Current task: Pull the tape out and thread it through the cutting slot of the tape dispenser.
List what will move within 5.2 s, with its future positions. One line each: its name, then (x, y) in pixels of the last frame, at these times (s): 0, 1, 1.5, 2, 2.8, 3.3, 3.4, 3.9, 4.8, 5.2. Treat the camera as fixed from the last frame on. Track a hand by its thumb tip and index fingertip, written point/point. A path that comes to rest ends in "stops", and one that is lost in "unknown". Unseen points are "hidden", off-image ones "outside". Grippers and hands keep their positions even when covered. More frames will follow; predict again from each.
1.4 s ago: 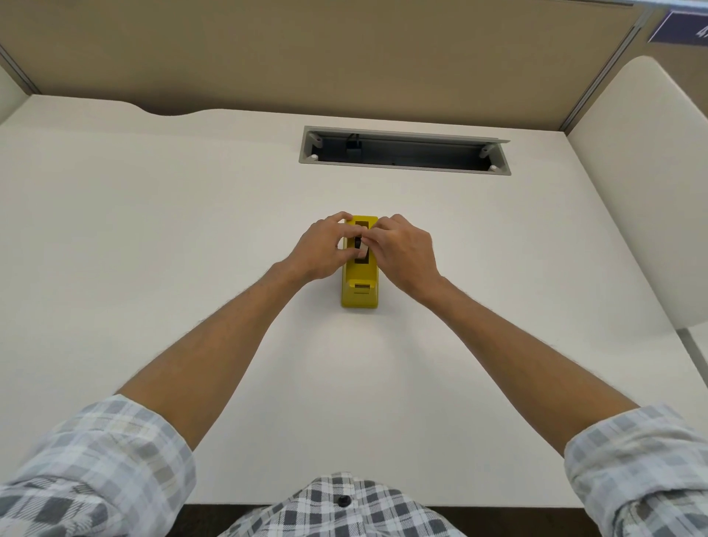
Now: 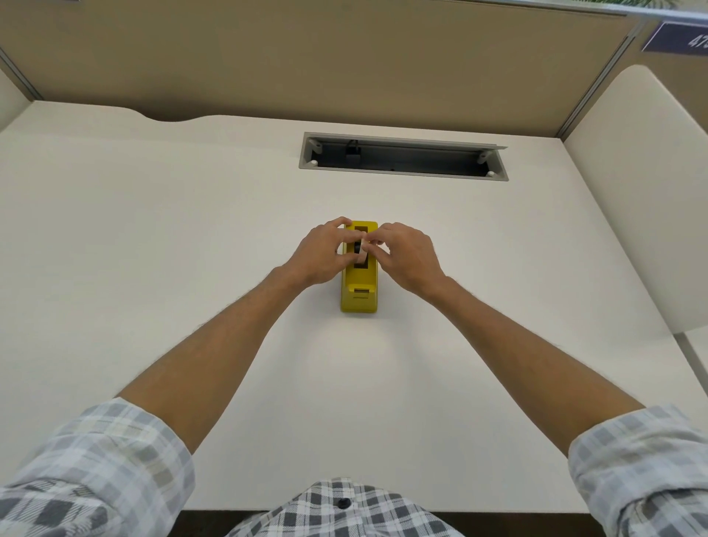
left hand: (363, 254)/(369, 237) (362, 255)/(365, 236) (362, 255)/(366, 236) (363, 254)/(368, 236) (365, 259)/(366, 234) (367, 254)/(367, 234) (366, 253)/(365, 233) (362, 263)/(366, 237) (349, 260)/(356, 230) (349, 260)/(355, 230)
right hand: (368, 241)/(367, 242) (373, 242)/(373, 243) (374, 236)/(374, 237) (369, 238)/(366, 238) (370, 232)/(370, 234) (372, 230)/(372, 229) (373, 230)/(372, 229) (372, 228)/(374, 228) (369, 262)/(371, 264) (368, 268)/(369, 271)

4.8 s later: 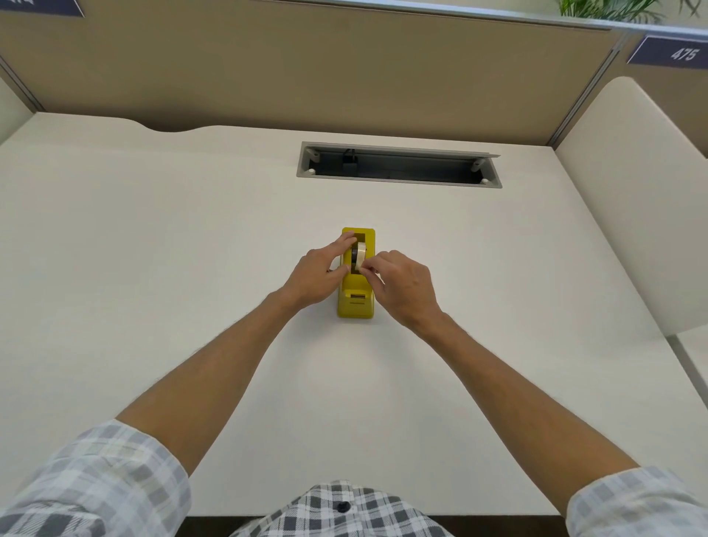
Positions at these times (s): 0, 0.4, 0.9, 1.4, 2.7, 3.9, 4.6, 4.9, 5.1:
left hand: (346, 266)/(353, 237) (346, 266)/(352, 237) (348, 266)/(353, 241) (349, 265)/(351, 239) (345, 270)/(343, 260) (356, 305)/(348, 293) stops
right hand: (366, 268)/(367, 270) (365, 273)/(366, 276) (364, 287)/(366, 289) (365, 298)/(367, 301) (362, 307)/(368, 313) (364, 307)/(371, 303) (360, 305)/(369, 291) stops

